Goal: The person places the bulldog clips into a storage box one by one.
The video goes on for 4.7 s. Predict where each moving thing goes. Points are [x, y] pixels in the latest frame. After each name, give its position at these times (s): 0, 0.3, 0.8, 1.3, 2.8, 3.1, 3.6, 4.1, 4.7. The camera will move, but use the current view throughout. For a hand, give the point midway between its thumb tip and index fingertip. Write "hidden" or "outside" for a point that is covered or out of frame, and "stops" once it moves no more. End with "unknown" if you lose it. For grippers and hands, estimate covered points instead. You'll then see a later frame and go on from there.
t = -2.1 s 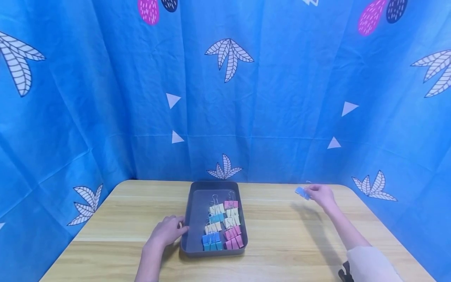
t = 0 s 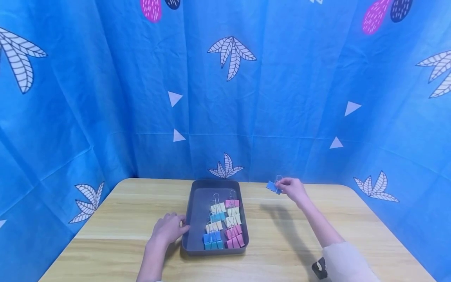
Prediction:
blue bulldog clip: [273, 187] [268, 187] [263, 187] [254, 187] [231, 186] [231, 189] [230, 193] [230, 198] [230, 197]
right hand: [274, 186] [270, 186] [264, 185] [255, 186] [232, 184] [232, 186] [230, 190] stops

